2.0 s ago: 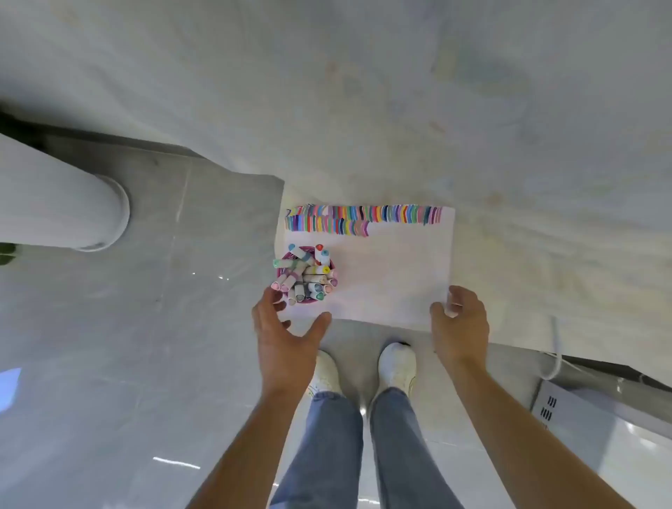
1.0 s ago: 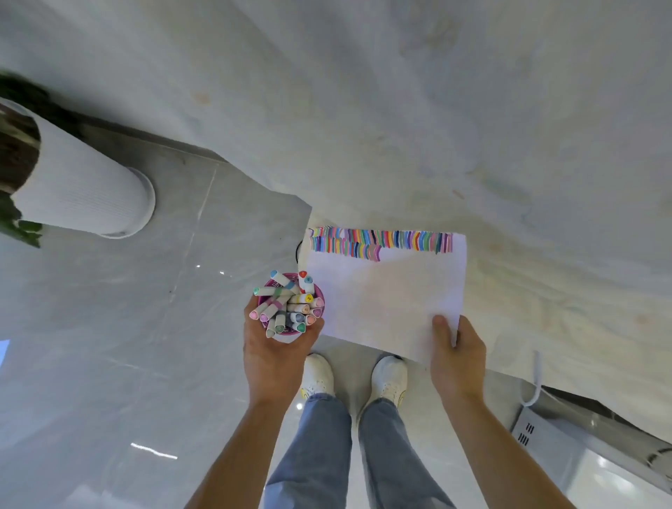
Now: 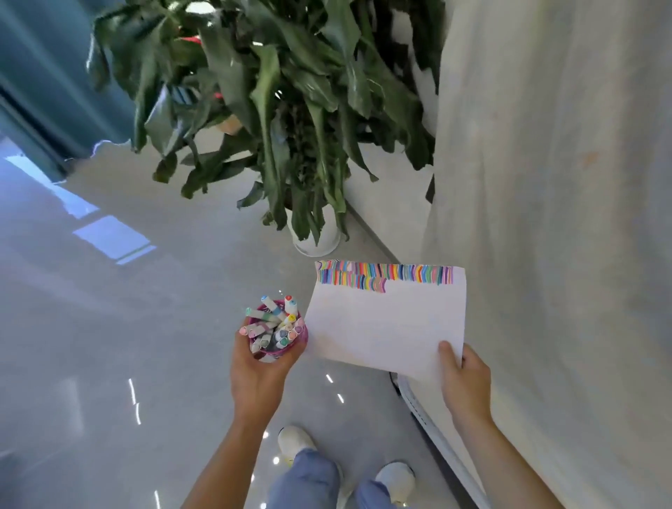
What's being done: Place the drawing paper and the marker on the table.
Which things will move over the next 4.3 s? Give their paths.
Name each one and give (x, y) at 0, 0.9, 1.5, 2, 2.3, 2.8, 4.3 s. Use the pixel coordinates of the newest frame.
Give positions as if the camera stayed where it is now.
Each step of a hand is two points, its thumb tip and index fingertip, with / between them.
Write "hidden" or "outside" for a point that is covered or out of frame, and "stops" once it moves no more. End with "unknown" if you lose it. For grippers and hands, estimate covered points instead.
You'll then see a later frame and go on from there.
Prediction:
white drawing paper with colorful stripes: (386, 319) (176, 306) (82, 266) (13, 248) outside outside outside
magenta openwork pen holder: (276, 334) (17, 394) outside outside outside outside outside
bunch of white markers: (273, 325) (12, 387) outside outside outside outside outside
left hand: (308, 343)/(276, 323) (68, 382)/(16, 379) outside outside outside outside outside
right hand: (445, 346)/(436, 355) (229, 297)/(233, 304) (127, 244)/(128, 249) (54, 219)/(59, 228) outside outside outside

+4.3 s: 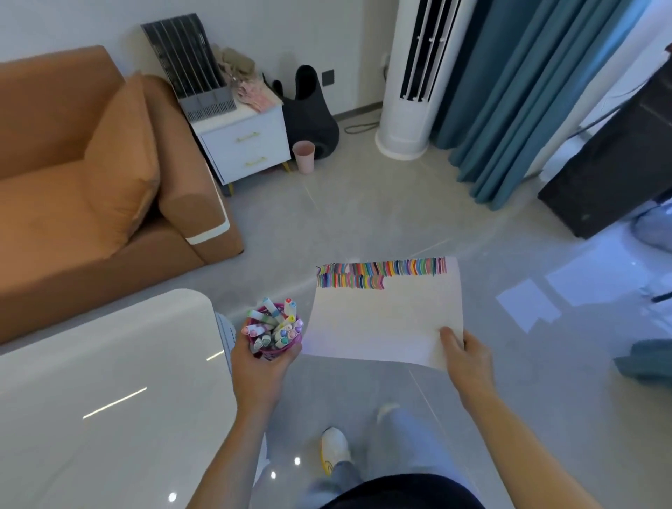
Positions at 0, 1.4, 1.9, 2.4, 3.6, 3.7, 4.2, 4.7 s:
white drawing paper with colorful stripes: (385, 312) (172, 138) (80, 140) (2, 149) outside outside outside outside
magenta openwork pen holder: (274, 334) (118, 190) (42, 199) outside outside outside outside outside
bunch of white markers: (273, 324) (113, 188) (36, 198) outside outside outside outside outside
left hand: (303, 343)/(273, 322) (143, 183)/(110, 188) (66, 185)/(30, 199) (10, 190)/outside outside outside outside outside
right hand: (445, 330)/(437, 336) (221, 135)/(224, 143) (128, 129)/(134, 137) (46, 134)/(56, 140) outside outside outside outside

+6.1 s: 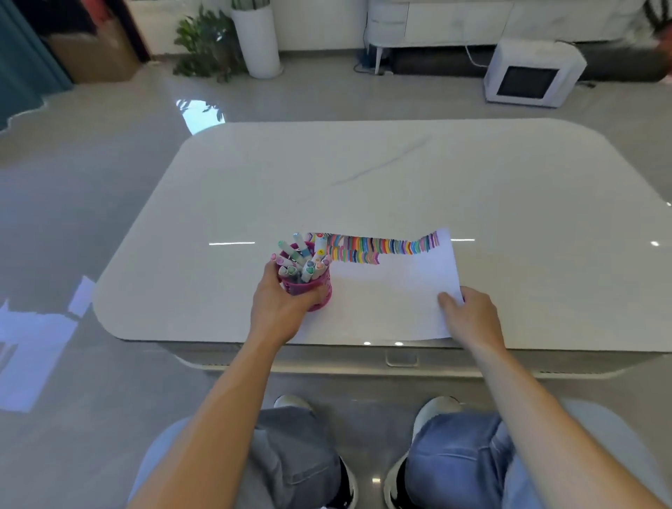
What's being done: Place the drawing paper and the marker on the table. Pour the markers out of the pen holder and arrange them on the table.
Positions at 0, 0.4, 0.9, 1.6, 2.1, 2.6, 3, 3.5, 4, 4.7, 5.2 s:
white drawing paper with colorful stripes: (382, 290) (380, 288) (384, 288) (400, 282) stops
magenta openwork pen holder: (307, 284) (307, 278) (304, 278) (255, 268) (244, 263) (230, 258) (231, 259) (237, 260) (240, 257) (226, 257) (226, 257)
bunch of white markers: (301, 261) (303, 260) (303, 262) (247, 252) (242, 250) (237, 247) (242, 246) (246, 239) (255, 235) (293, 262) (289, 263)
left hand: (326, 287)/(297, 258) (331, 284)/(302, 258) (331, 284)/(299, 256) (273, 275)/(239, 234) (271, 268)/(231, 227) (256, 252)/(231, 218) (254, 256)/(238, 228) (264, 260)/(230, 222) (265, 262)/(223, 218) (274, 270)/(275, 227) (311, 272)/(299, 242)
right hand: (446, 294)/(446, 309) (438, 298)/(455, 272) (345, 299)/(357, 280) (362, 298)/(371, 274) (234, 266)/(257, 227) (204, 250)/(226, 224) (217, 233)/(224, 225) (225, 218)/(234, 219) (267, 193)/(268, 202) (316, 237)/(313, 244) (306, 242)/(307, 244)

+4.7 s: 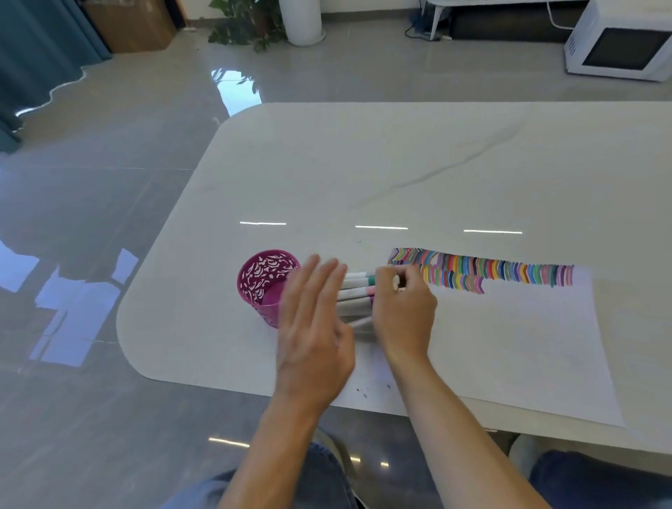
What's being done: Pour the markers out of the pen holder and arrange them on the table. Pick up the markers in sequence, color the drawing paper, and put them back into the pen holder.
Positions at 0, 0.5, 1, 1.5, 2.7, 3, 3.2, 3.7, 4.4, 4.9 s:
white drawing paper with colorful stripes: (491, 330) (491, 330) (491, 330) (501, 323) (514, 336) stops
white marker with pink band: hidden hidden hidden (362, 344) (361, 347) (419, 326) (460, 331) (518, 308) (546, 301) (547, 294)
left hand: (333, 318)/(338, 264) (375, 311)/(360, 271) (372, 315)/(362, 270) (393, 306)/(380, 271) (382, 347)/(389, 337) (427, 322)/(432, 304) (464, 315)/(467, 288) (511, 303)/(508, 309) (494, 297)/(489, 304) (497, 320)/(500, 313)
right hand: (386, 270)/(381, 279) (372, 276)/(372, 277) (372, 294)/(382, 258) (438, 323)/(447, 288) (484, 366)/(489, 331) (478, 350)/(476, 320) (471, 321)/(453, 320) (515, 299)/(522, 324) (525, 289)/(551, 319) (550, 279)/(525, 277)

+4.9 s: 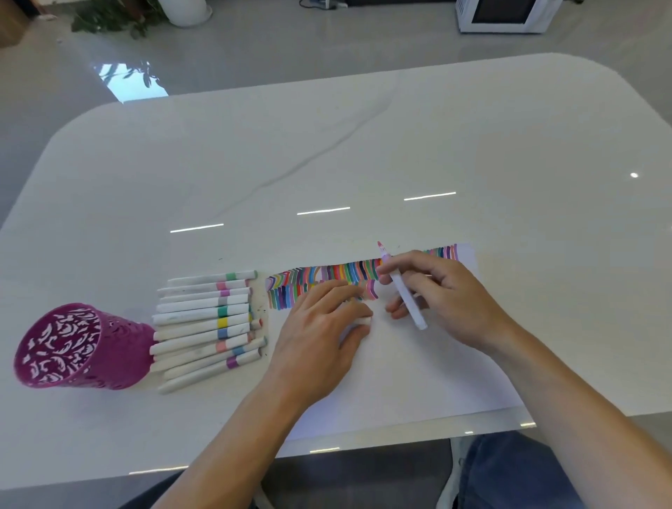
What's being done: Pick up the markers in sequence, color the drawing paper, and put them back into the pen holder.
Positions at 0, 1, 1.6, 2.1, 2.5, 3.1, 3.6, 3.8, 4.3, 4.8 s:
white marker with pink band: (404, 289) (418, 291) (414, 293) (414, 294) (418, 296) (425, 276) (400, 272) (378, 283) (357, 290) (281, 307)
left hand: (364, 325)/(369, 315) (361, 322)/(365, 313) (359, 321)/(364, 312) (358, 320)/(365, 311) (358, 320)/(366, 309) (346, 308)/(351, 295) (333, 299)/(350, 293) (325, 305)/(344, 299) (311, 307)/(322, 325) (248, 316)/(252, 304)
right hand: (408, 271)/(381, 275) (387, 282)/(407, 289) (390, 287)/(408, 292) (387, 287)/(411, 294) (390, 293)/(413, 296) (391, 270)/(402, 269) (380, 271)/(383, 282) (359, 285)/(362, 293) (342, 294)/(344, 299) (337, 312)/(338, 313)

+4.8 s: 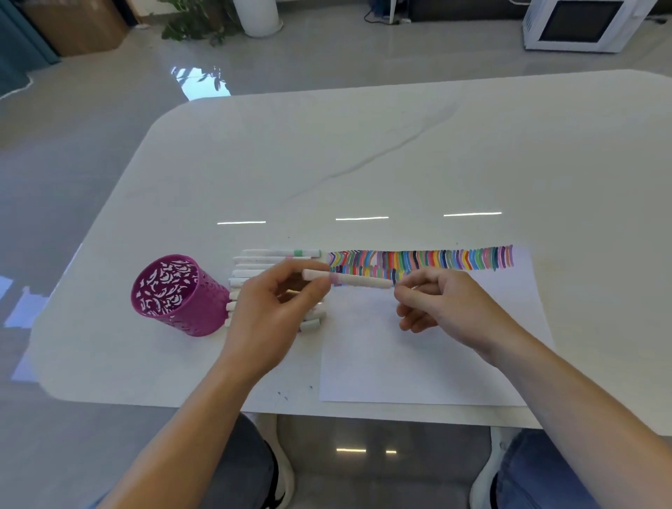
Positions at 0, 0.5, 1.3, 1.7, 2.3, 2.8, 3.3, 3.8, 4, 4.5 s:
white marker with pink band: (348, 279) (197, 247) (194, 257) (191, 266) (185, 280) stops
white marker with purple band: (281, 329) (281, 329) (281, 329) (281, 329) (280, 335) (316, 295) (400, 295) (442, 308) (454, 311) (489, 281)
left hand: (326, 278)/(330, 269) (193, 241)/(198, 220) (196, 252)/(197, 237) (229, 261)/(199, 225) (307, 330)/(312, 319) (328, 290)/(344, 257) (383, 292)/(384, 282) (415, 301)/(422, 299) (419, 300)/(433, 301) (416, 304)/(423, 299)
right hand: (398, 292)/(397, 294) (369, 310)/(370, 313) (370, 312)/(369, 315) (370, 311)/(370, 313) (375, 307)/(374, 304) (365, 307)/(363, 303) (388, 298)/(388, 297) (422, 309)/(438, 320) (430, 308)/(453, 323) (482, 274)/(467, 257)

